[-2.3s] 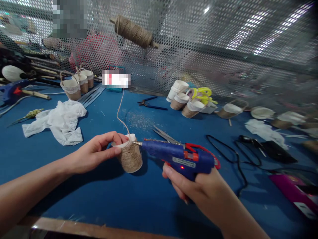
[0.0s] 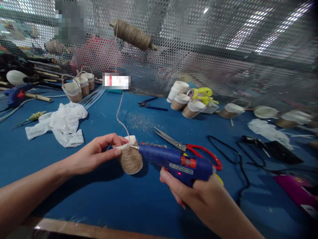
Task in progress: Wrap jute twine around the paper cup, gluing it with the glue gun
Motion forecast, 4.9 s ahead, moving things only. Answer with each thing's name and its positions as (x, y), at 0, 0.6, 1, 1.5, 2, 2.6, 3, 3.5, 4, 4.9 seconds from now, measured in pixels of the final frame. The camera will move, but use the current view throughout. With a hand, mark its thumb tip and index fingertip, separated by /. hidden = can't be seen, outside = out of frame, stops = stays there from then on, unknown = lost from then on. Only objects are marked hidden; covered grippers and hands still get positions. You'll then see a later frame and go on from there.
blue hot glue gun: (178, 165) (177, 167) (179, 161) (177, 154) (177, 152) (177, 152) (179, 153) (181, 155) stops
right hand: (163, 173)/(170, 190) (162, 174)/(174, 199) (165, 171)/(169, 182) (162, 160)/(166, 172) (162, 159)/(166, 171) (163, 158)/(168, 172) (164, 160)/(168, 173) (164, 159)/(169, 174) (164, 161)/(168, 173) (163, 163)/(168, 176)

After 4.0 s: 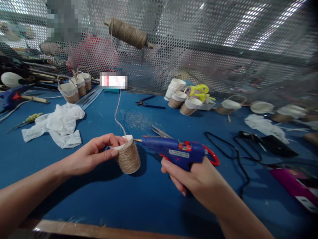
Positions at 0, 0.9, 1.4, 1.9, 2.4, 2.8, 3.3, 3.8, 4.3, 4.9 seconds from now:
twine-wrapped paper cup: (128, 155) (128, 155) (127, 156) (127, 156) (127, 155) (127, 155) (127, 158) (123, 163) (122, 166) (125, 174)
blue hot glue gun: (176, 151) (177, 153) (175, 165) (176, 162) (177, 154) (172, 150) (172, 126) (158, 118) (160, 122) (160, 122)
jute twine strand: (116, 113) (116, 113) (116, 113) (116, 113) (116, 113) (116, 113) (116, 113) (116, 113) (120, 106) (134, 98)
left hand: (120, 148)/(116, 154) (118, 149)/(116, 154) (121, 148)/(115, 153) (121, 147)/(115, 154) (120, 148)/(114, 154) (119, 149)/(115, 155) (119, 151)/(113, 156) (118, 153)/(114, 158) (118, 153)/(112, 157) (116, 159)/(111, 164)
right hand: (161, 159)/(165, 170) (161, 161)/(165, 173) (159, 172)/(166, 190) (159, 171)/(166, 184) (160, 161)/(165, 173) (158, 157)/(161, 166) (163, 133)/(165, 134) (154, 114)/(154, 113) (127, 131)/(130, 134) (143, 142)/(146, 147)

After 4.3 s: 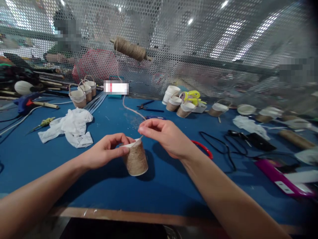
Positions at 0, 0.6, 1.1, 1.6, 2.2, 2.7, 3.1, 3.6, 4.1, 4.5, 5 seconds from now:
twine-wrapped paper cup: (135, 158) (139, 163) (142, 169) (143, 173) (143, 169) (141, 167) (139, 165) (139, 165) (139, 166) (137, 167) (136, 158)
jute twine strand: (130, 110) (142, 103) (142, 102) (145, 101) (145, 101) (141, 107) (140, 106) (139, 107) (133, 112) (124, 111) (124, 111)
left hand: (132, 148)/(125, 152) (131, 151)/(127, 156) (131, 157)/(129, 161) (128, 154)/(130, 157) (129, 151)/(132, 153) (143, 164)/(140, 158) (140, 159)/(134, 161) (141, 156)/(137, 157) (138, 157)/(133, 160) (136, 160)/(131, 164) (132, 149)/(129, 152)
right hand: (138, 130)/(139, 132) (150, 138)/(152, 143) (148, 141)/(152, 148) (153, 144)/(157, 150) (152, 145)/(161, 149) (146, 150)/(153, 156) (146, 146)/(153, 154) (144, 148)/(152, 154) (146, 142)/(144, 146) (153, 114)/(150, 115) (159, 121)/(160, 119)

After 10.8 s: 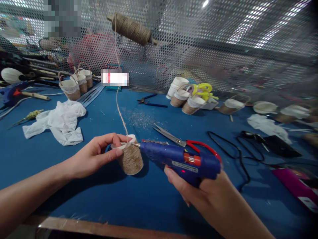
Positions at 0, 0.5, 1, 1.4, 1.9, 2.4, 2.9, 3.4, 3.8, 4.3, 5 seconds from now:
blue hot glue gun: (182, 161) (182, 162) (181, 161) (177, 167) (180, 162) (183, 157) (186, 157) (188, 153) (188, 153) (189, 154) (178, 167)
right hand: (167, 169)/(181, 191) (166, 168)/(180, 189) (166, 169)/(177, 187) (166, 173)/(170, 195) (168, 168)/(183, 192) (170, 165)/(179, 181) (168, 163)/(183, 183) (165, 160)/(187, 182) (166, 160)/(184, 178) (166, 160)/(179, 175) (163, 172)/(172, 186)

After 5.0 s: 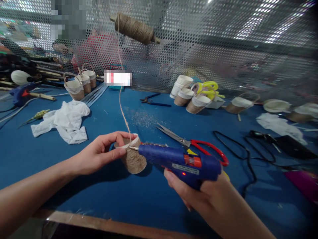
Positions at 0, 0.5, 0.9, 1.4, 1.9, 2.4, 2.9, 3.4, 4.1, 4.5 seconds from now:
twine-wrapped paper cup: (134, 155) (134, 155) (134, 155) (132, 155) (129, 158) (130, 163) (134, 174) (136, 176) (137, 183) (140, 178)
blue hot glue gun: (182, 165) (185, 152) (182, 148) (183, 115) (170, 120) stops
jute twine strand: (120, 105) (120, 105) (120, 105) (120, 105) (120, 105) (145, 84) (148, 91) (145, 93) stops
left hand: (126, 149)/(122, 156) (126, 147)/(121, 154) (126, 148)/(120, 155) (125, 146)/(120, 153) (125, 149)/(119, 154) (125, 148)/(118, 153) (126, 158)/(121, 165) (124, 161)/(122, 169) (120, 161)/(118, 165) (123, 160)/(126, 160)
right hand: (167, 171)/(176, 186) (169, 159)/(178, 170) (165, 156)/(177, 169) (173, 119)/(174, 123) (154, 112)/(153, 114) (147, 126)/(152, 132) (157, 138)/(160, 145) (151, 142)/(155, 149) (147, 145)/(152, 153) (150, 147)/(158, 152)

